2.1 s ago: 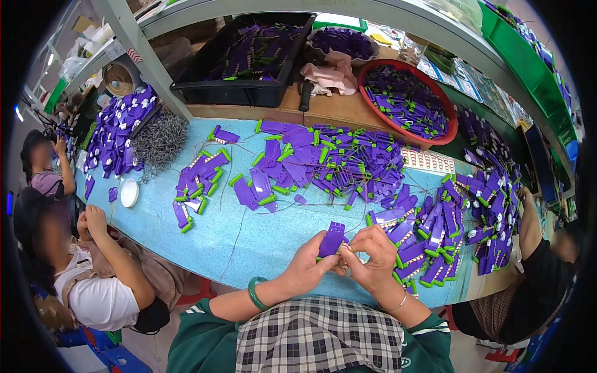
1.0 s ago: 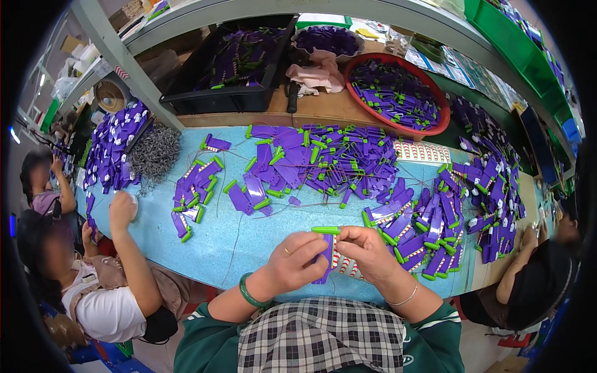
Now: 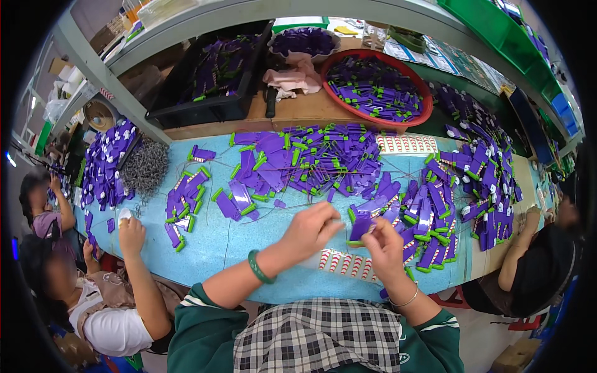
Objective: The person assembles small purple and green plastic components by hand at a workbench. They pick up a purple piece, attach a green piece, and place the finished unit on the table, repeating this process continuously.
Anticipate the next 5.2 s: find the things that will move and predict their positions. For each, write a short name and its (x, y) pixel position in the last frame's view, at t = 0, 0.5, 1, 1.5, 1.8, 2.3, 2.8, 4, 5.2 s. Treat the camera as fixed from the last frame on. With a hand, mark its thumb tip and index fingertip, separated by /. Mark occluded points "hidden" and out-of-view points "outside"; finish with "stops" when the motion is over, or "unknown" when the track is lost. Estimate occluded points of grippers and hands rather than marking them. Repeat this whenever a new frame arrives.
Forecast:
purple plastic piece with green end: (360, 229) (350, 233) (339, 227) (332, 239) (334, 266) (316, 261) (263, 226) (327, 252) (367, 254)
left hand: (338, 225)/(334, 220) (323, 204)/(322, 198) (330, 248)/(329, 234) (316, 241)/(318, 230) (326, 264)/(330, 257) (322, 268)/(319, 258) (271, 226)/(273, 222) (332, 260)/(328, 254) (315, 244)/(308, 232)
right hand: (361, 238)/(362, 227) (354, 246)/(351, 229) (343, 240)/(337, 231) (351, 251)/(346, 236) (342, 272)/(334, 256) (326, 263)/(328, 257) (372, 181)/(372, 176) (335, 248)/(339, 245) (368, 229)/(370, 226)

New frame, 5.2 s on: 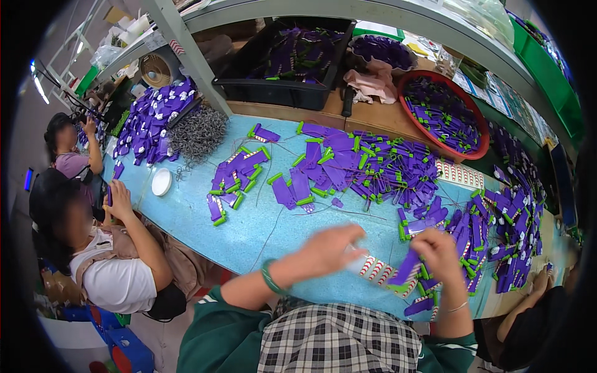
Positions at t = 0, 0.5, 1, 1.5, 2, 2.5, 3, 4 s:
purple plastic piece with green end: (300, 186) (326, 217) (352, 249) (346, 245) (349, 245) (362, 241) (367, 242) (368, 258)
sheet of red and white stickers: (375, 270) (375, 270) (374, 270) (368, 267) (386, 274) stops
left hand: (363, 250)/(358, 236) (314, 196)/(308, 169) (357, 251)/(357, 243) (351, 251)/(353, 241) (359, 258)/(362, 255) (365, 249)/(370, 236) (367, 256)/(376, 237) (368, 256)/(379, 263)
right hand: (413, 246)/(416, 244) (371, 269)/(375, 258) (367, 263)/(368, 258) (368, 262)/(369, 257) (380, 259)/(383, 252) (376, 257)/(381, 253) (372, 258)/(377, 257) (365, 269)/(375, 245)

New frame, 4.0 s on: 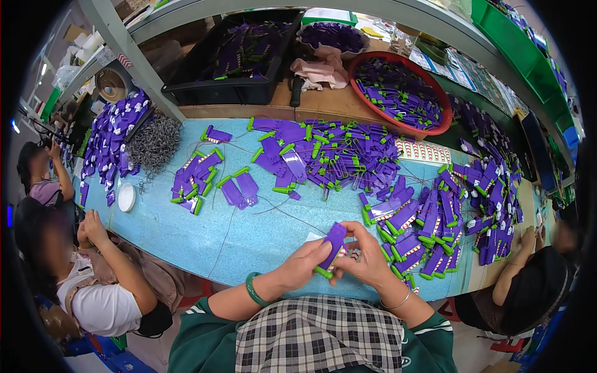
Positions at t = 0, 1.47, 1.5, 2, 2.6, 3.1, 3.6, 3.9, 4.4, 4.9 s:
purple plastic piece with green end: (331, 248) (344, 266) (345, 264) (388, 230) (362, 237) (343, 250) (326, 257) (284, 220) stops
left hand: (331, 246)/(345, 252) (332, 270)/(336, 269) (331, 268)/(336, 266) (357, 206)/(366, 200) (341, 235)/(342, 221) (347, 257)/(348, 249) (328, 266)/(324, 259) (297, 220)/(295, 212) (287, 214)/(293, 210) (289, 216)/(295, 213)
right hand: (330, 260)/(338, 233) (350, 279)/(352, 294) (354, 283)/(355, 295) (385, 237)/(384, 224) (364, 252)/(371, 235) (350, 263)/(352, 240) (351, 249)/(353, 245) (370, 196)/(375, 190) (355, 197)/(366, 187) (355, 188)/(363, 182)

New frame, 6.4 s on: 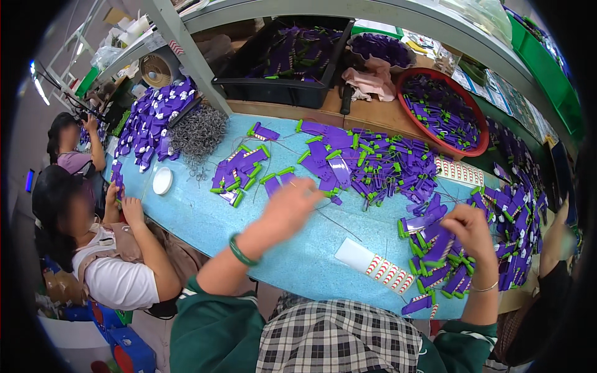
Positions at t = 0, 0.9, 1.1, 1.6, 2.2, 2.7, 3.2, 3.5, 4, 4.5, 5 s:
purple plastic piece with green end: (288, 177) (309, 200) (347, 235) (362, 248) (366, 232) (365, 232) (368, 238) (369, 244) (374, 265) (369, 256) (373, 269)
sheet of red and white stickers: (376, 267) (362, 262) (362, 269) (383, 271) stops
left hand: (310, 210)/(320, 196) (300, 206)/(305, 199) (347, 242)/(353, 233) (373, 258)/(372, 254) (366, 241)/(374, 229) (367, 248)/(376, 231) (374, 254)/(378, 244) (372, 254)/(379, 249) (381, 256)/(381, 275) (359, 260)/(360, 263) (360, 267)/(367, 267)
right hand: (444, 225)/(447, 223) (375, 262)/(374, 257) (368, 264)/(367, 259) (386, 246)/(390, 235) (375, 247)/(379, 246) (372, 248)/(379, 245) (378, 250)/(384, 253) (370, 256)/(383, 243) (383, 248)/(368, 250) (377, 244)/(378, 248) (369, 263)/(370, 278)

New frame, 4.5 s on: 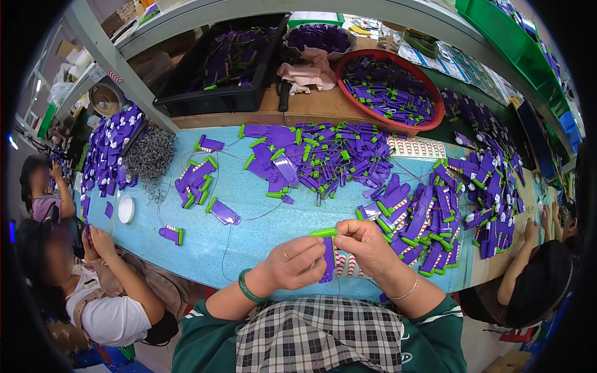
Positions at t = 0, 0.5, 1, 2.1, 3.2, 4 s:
purple plastic piece with green end: (326, 254) (334, 266) (364, 220) (343, 262) (278, 219) (334, 252)
left hand: (319, 257)/(320, 261) (322, 264)/(327, 264) (324, 212)/(326, 205) (328, 260)/(332, 254) (277, 214)/(282, 210) (338, 257)/(336, 254)
right hand: (334, 239)/(336, 243) (330, 259)/(335, 274) (363, 233)/(363, 226) (351, 266)/(337, 252) (366, 198)/(365, 193) (339, 249)/(344, 244)

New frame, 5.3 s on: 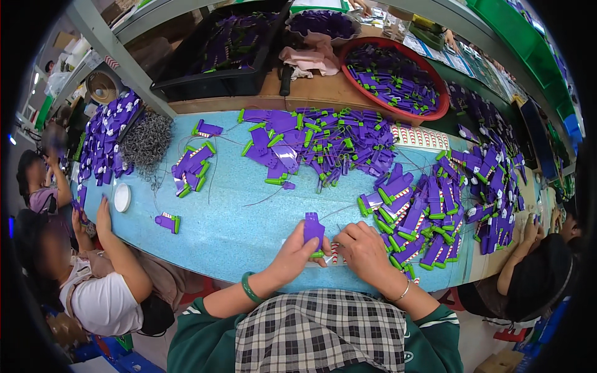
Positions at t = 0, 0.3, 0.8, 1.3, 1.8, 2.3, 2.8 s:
purple plastic piece with green end: (313, 234) (312, 232) (309, 227) (319, 221) (321, 221) (328, 231) (333, 250)
sheet of red and white stickers: (331, 255) (329, 255) (283, 243) stops
left hand: (319, 238)/(322, 232) (316, 238)/(321, 232) (324, 236)/(326, 239) (322, 233)/(329, 214) (325, 237)/(331, 216) (336, 247)/(343, 232) (342, 243)/(345, 262)
right hand: (341, 248)/(340, 244) (335, 245)/(335, 243) (346, 234)/(352, 223) (332, 234)/(337, 232) (331, 235)/(338, 232) (334, 237)/(343, 225) (331, 238)/(326, 241)

